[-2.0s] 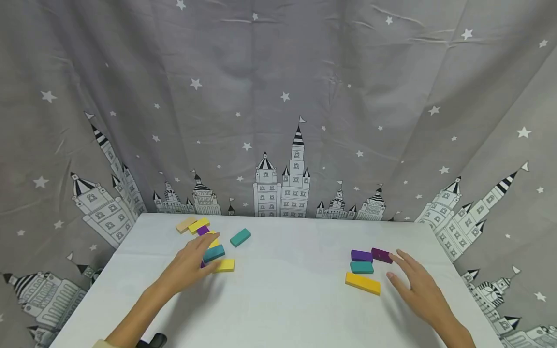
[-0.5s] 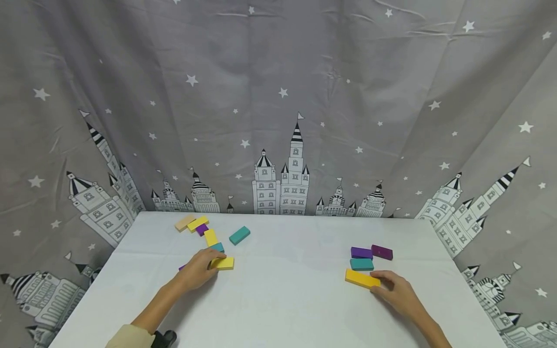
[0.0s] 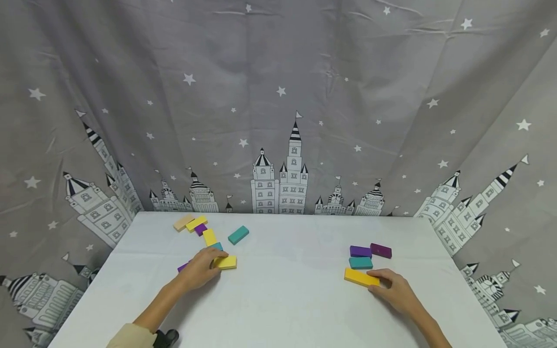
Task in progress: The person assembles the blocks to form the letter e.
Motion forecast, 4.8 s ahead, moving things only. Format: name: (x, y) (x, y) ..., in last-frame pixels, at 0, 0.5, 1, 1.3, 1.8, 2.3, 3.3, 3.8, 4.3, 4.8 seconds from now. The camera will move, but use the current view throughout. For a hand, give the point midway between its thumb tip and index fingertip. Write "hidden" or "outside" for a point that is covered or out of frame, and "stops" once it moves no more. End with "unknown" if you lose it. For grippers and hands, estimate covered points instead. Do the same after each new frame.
light yellow block: (226, 262) (243, 262) (264, 266) (275, 267) (287, 269) stops
long orange-yellow block: (362, 278) (362, 278) (362, 278) (362, 278) (363, 278) (363, 279) (331, 276) (321, 273) stops
left hand: (215, 261) (232, 260) (252, 265) (263, 266) (275, 268) stops
right hand: (356, 279) (355, 279) (355, 279) (355, 279) (356, 280) (356, 280) (324, 275) (315, 273) stops

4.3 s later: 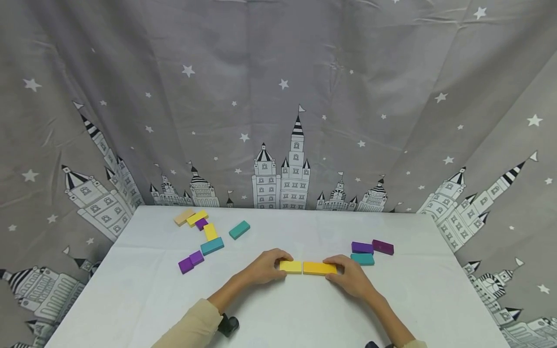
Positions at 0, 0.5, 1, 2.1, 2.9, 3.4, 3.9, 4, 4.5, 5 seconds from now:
left hand: (279, 266) (279, 266) (279, 266) (277, 271) (277, 281) (278, 281) unknown
right hand: (314, 269) (313, 268) (312, 267) (312, 268) (312, 267) (330, 259) (357, 259) (357, 259) (356, 261) (353, 263)

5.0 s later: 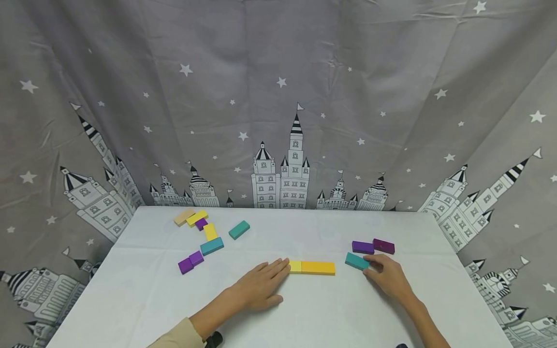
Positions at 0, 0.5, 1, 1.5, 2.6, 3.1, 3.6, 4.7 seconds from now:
teal block: (357, 261) (343, 255) (333, 252) stops
right hand: (354, 262) (340, 258) (328, 255) (326, 256) (325, 256) (325, 257) (326, 256) (359, 250)

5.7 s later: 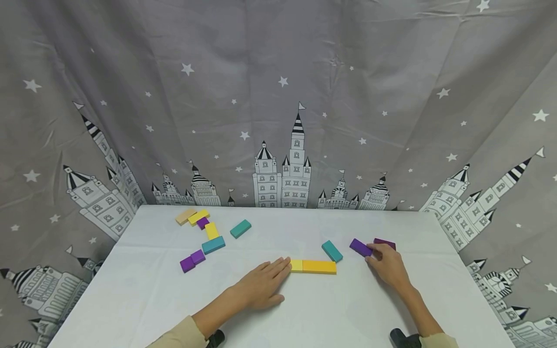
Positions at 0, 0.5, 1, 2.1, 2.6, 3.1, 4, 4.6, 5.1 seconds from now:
violet block: (360, 247) (351, 242) (333, 232) (316, 234) (315, 237) stops
right hand: (357, 251) (347, 244) (328, 235) (310, 236) (309, 238) (309, 239) (308, 239) (308, 240) (314, 236)

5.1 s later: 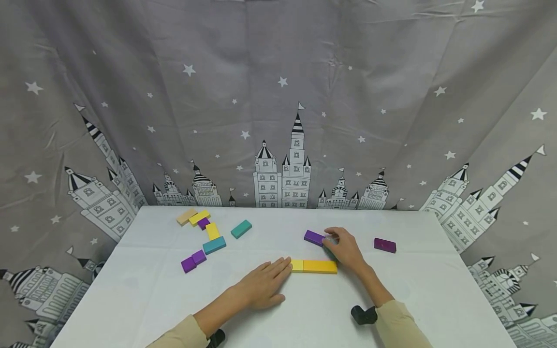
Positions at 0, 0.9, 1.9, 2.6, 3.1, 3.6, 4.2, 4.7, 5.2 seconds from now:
dark plum block: (385, 246) (385, 244) (378, 242) (345, 224) (320, 221) (304, 224) (297, 227) (295, 231) (295, 232)
right hand: (314, 235) (372, 242) (370, 242) (337, 224) (312, 221) (295, 224) (289, 227) (287, 230) (286, 232)

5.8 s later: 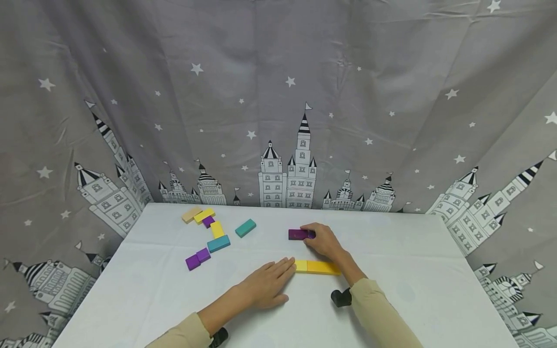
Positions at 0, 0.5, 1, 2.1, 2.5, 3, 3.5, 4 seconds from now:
right hand: (292, 233) (292, 233) (292, 233) (321, 245) (320, 253) (320, 257) unknown

